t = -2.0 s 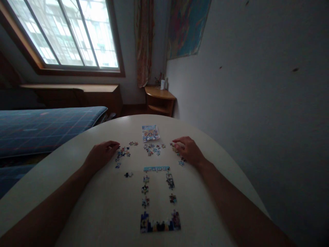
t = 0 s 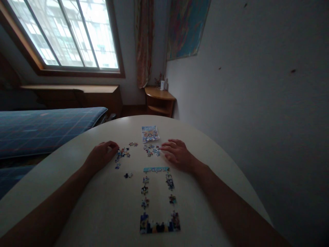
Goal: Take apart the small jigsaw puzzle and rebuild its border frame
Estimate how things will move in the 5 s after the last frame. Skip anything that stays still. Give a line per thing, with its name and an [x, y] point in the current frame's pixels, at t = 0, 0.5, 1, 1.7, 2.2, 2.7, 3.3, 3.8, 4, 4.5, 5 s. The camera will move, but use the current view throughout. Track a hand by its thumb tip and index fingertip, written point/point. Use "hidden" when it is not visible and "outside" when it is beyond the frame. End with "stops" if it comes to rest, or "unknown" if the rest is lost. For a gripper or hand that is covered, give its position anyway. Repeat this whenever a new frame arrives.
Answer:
small jigsaw edge piece: [158, 154] [158, 154] [158, 156] [157, 160] [158, 160] [158, 160] [154, 162] [148, 160] [146, 160] [146, 164] [147, 178]
left hand: [118, 147]/[117, 148] [118, 148]/[118, 148] [118, 148]/[119, 148] [120, 148]/[120, 149] [124, 147]/[124, 148] [137, 153]/[139, 154] [149, 164]/[154, 162] [147, 161]/[148, 161] [145, 159]/[144, 159] [145, 162]/[144, 158] [144, 175]/[146, 175]
right hand: [166, 155]/[160, 150] [162, 161]/[155, 151] [153, 164]/[150, 161] [158, 160]/[157, 159] [159, 160]/[160, 158] [159, 160]/[160, 159] [155, 162]/[157, 161] [149, 162]/[149, 161] [145, 166]/[143, 156] [146, 170]/[147, 165] [150, 183]/[150, 181]

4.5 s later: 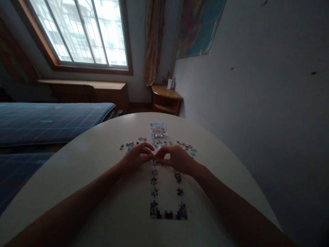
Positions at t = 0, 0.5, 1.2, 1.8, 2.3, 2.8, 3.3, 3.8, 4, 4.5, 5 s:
small jigsaw edge piece: [155, 158] [156, 171] [154, 189] stops
left hand: [154, 156]/[153, 152] [153, 168]/[155, 168] [153, 193]/[161, 166] [153, 195]/[162, 167] [152, 195]/[161, 169] [152, 195]/[162, 169] [151, 195]/[163, 170] [152, 194]/[163, 169] [152, 194]/[163, 169] [149, 184]/[162, 168] [147, 183]/[161, 170]
right hand: [156, 164]/[156, 159] [159, 175]/[159, 173] [155, 188]/[154, 188] [157, 187]/[155, 188] [161, 186]/[152, 184] [159, 182]/[156, 182] [158, 179]/[158, 181] [158, 180]/[158, 181] [158, 179]/[158, 181] [159, 178]/[158, 179] [154, 199]/[152, 183]

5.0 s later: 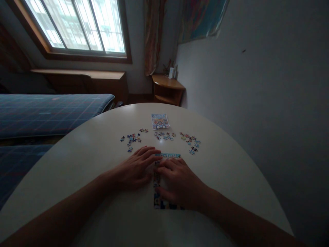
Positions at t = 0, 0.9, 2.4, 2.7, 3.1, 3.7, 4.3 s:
left hand: [150, 174]/[164, 161] [156, 174]/[163, 163] [151, 170]/[163, 161] [152, 171]/[163, 161] [152, 173]/[162, 161] [155, 172]/[162, 158] [154, 168]/[160, 153]
right hand: [156, 190]/[155, 175] [156, 190]/[156, 174] [164, 179]/[164, 177] [163, 180]/[163, 178] [162, 179]/[162, 178] [161, 180]/[161, 180] [161, 179]/[162, 177]

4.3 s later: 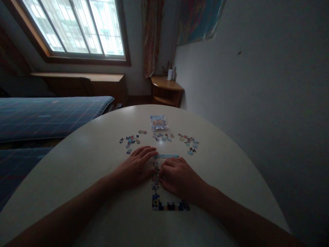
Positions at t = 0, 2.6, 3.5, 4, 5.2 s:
small jigsaw edge piece: [156, 180] [155, 181] [155, 181] [155, 181] [189, 154]
dark patterned jigsaw edge piece: hidden [167, 136] [166, 134] [158, 162] [155, 163]
left hand: [153, 169]/[159, 154] [152, 173]/[161, 156] [152, 169]/[160, 154] [155, 162]/[154, 165] [151, 161]/[151, 164]
right hand: [160, 180]/[161, 178] [167, 137]/[168, 136] [166, 135]/[166, 135] [160, 164]/[160, 164] [192, 150]/[193, 153]

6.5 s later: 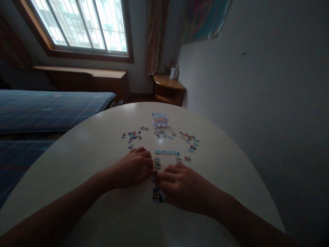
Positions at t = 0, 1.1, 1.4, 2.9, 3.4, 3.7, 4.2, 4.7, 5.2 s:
left hand: [152, 169]/[151, 174] [153, 169]/[157, 169] [153, 175]/[152, 166] [155, 180]/[159, 157] stops
right hand: [163, 193]/[161, 191] [165, 193]/[159, 189] [164, 188]/[160, 186] [160, 166]/[164, 169] [161, 167]/[162, 169] [162, 167]/[163, 168] [161, 167]/[163, 168] [162, 170]/[161, 169] [163, 176]/[157, 174]

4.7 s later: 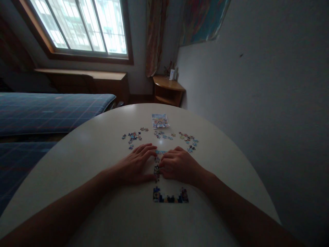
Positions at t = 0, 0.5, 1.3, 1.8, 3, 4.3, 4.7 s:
small jigsaw edge piece: [187, 158] [187, 158] [187, 158] [187, 161] [188, 169] [183, 172] [183, 171]
left hand: [155, 179]/[159, 157] [155, 179]/[158, 158] [157, 175]/[159, 154] [156, 174]/[160, 152] [162, 196]/[176, 181] [174, 235]/[192, 191] [174, 232]/[192, 189]
right hand: [162, 170]/[161, 169] [163, 175]/[157, 174] [195, 158]/[192, 155] [191, 162]/[190, 161] [187, 169]/[187, 168] [184, 173]/[182, 171] [184, 172]/[182, 170]

